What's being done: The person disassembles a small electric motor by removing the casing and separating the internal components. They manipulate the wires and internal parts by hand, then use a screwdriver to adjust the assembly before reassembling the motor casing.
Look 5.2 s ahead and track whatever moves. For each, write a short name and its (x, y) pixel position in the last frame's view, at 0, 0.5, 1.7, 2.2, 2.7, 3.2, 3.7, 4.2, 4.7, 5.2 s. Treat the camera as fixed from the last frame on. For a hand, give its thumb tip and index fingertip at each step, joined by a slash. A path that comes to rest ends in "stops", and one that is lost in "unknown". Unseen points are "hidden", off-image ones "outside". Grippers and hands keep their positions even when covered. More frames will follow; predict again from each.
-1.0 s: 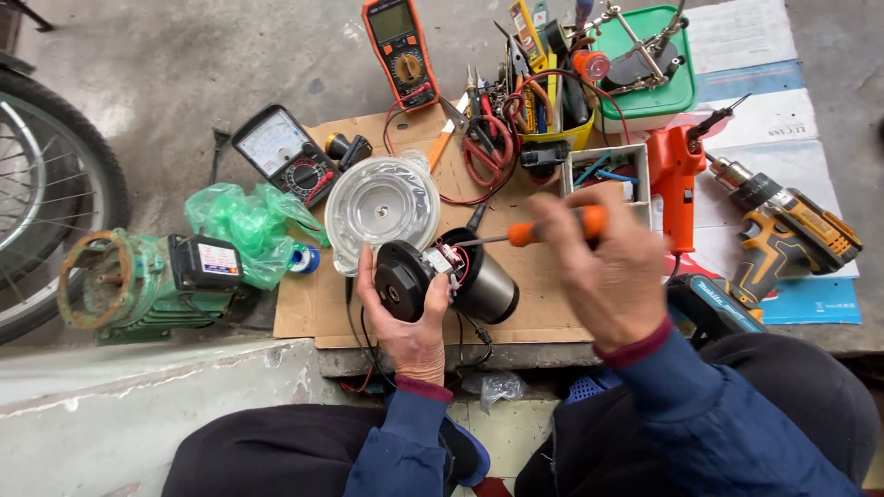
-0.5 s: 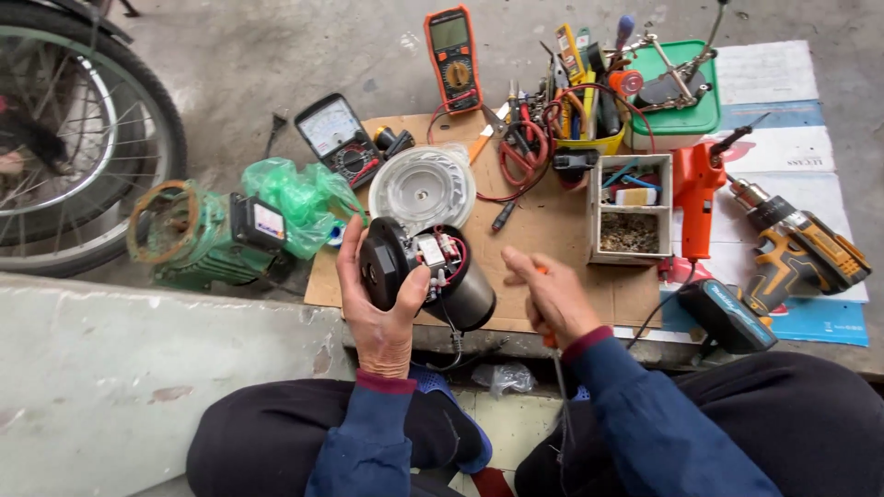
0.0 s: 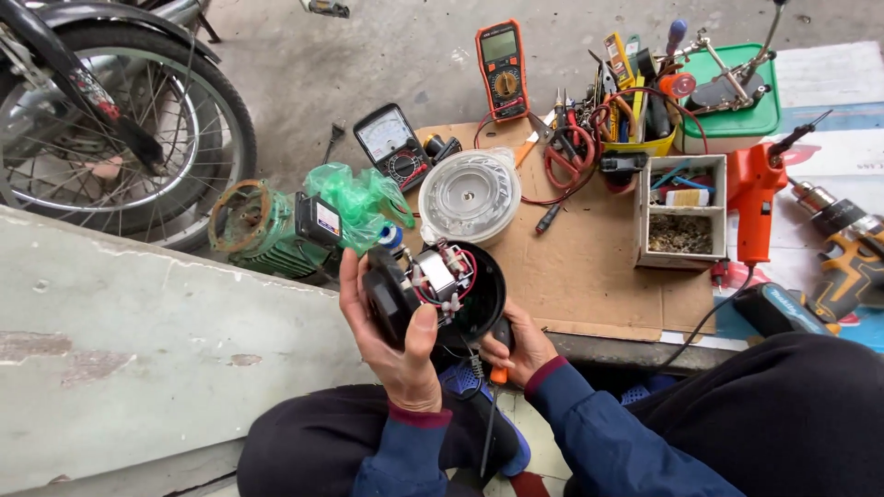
orange and black screwdriver: (497, 380) (503, 376) (527, 364) (533, 364) (540, 363) (591, 358) (572, 364) (581, 368) (575, 367) (548, 343)
motor assembly with black round cap: (412, 290) (405, 287) (420, 288) (429, 290) (449, 287) (520, 286) (510, 279) (515, 284) (508, 279) (494, 290)
steel and black motor casing: (467, 294) (466, 306) (484, 293) (491, 295) (503, 291) (523, 311) (512, 309) (519, 308) (513, 306) (507, 315)
left hand: (430, 309)/(347, 258) (409, 289)/(354, 257) (400, 277)/(385, 263) (410, 286)/(392, 266) (441, 278)/(412, 260) (466, 271)/(433, 256) (480, 280)/(466, 256) (551, 332)/(508, 248) (546, 295)/(489, 244) (532, 301)/(473, 262)
right hand: (491, 294)/(483, 314) (501, 283)/(485, 311) (529, 285)/(521, 280) (533, 284)/(526, 282) (543, 288)/(538, 286) (582, 275)/(586, 273) (539, 288)/(548, 279) (556, 288)/(556, 283) (544, 299)/(543, 283) (522, 324)/(523, 294)

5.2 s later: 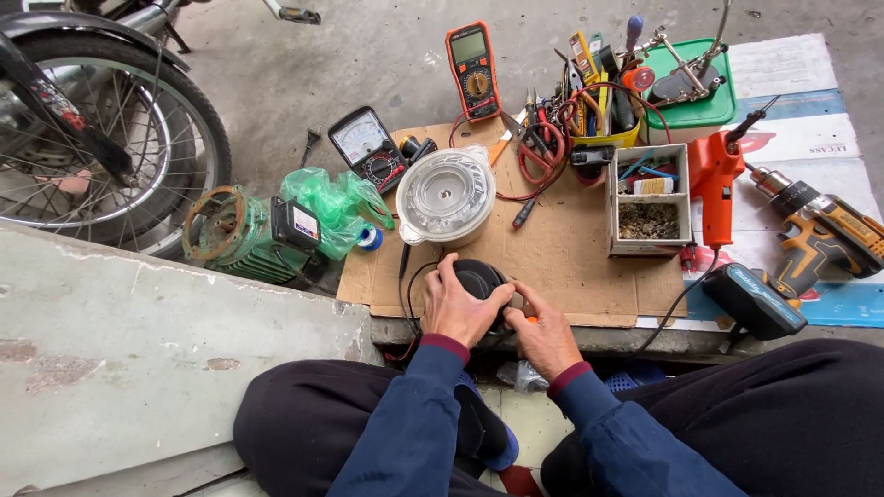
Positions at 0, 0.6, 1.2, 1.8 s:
orange and black screwdriver: (532, 331) (525, 332) (543, 319) (594, 304)
motor assembly with black round cap: (477, 280) (459, 298) (466, 287) (487, 257)
steel and black motor casing: (490, 304) (484, 301) (501, 280) (529, 267)
left hand: (513, 289)/(455, 255) (493, 295)/(444, 283) (491, 289)/(437, 258) (517, 273)/(467, 220)
right hand: (505, 313)/(506, 284) (510, 318)/(507, 289) (528, 299)/(532, 270) (572, 298)/(583, 249)

